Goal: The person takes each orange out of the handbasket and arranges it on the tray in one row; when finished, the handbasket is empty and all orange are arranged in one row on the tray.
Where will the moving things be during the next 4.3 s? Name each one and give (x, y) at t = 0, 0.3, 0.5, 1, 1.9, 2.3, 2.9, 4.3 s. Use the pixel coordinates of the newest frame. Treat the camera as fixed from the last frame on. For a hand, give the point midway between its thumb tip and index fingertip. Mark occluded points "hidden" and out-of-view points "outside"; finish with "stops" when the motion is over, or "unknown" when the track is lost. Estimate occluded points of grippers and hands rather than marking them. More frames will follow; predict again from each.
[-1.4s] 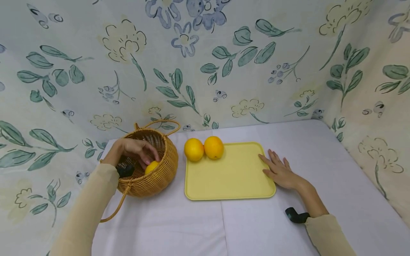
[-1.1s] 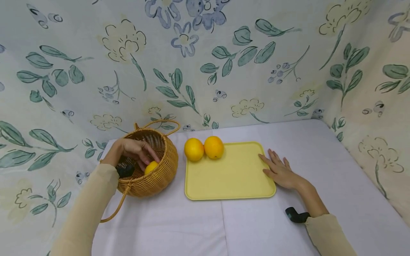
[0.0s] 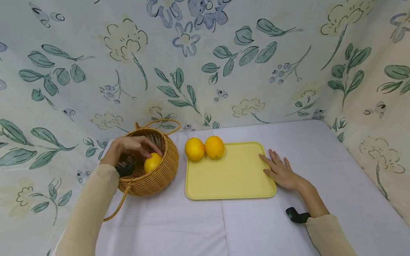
orange: (153, 163) (154, 161) (153, 161) (154, 156) (154, 157) (153, 155) (150, 146) (219, 140)
left hand: (159, 157) (160, 155) (159, 157) (160, 151) (159, 152) (159, 150) (154, 142) (221, 138)

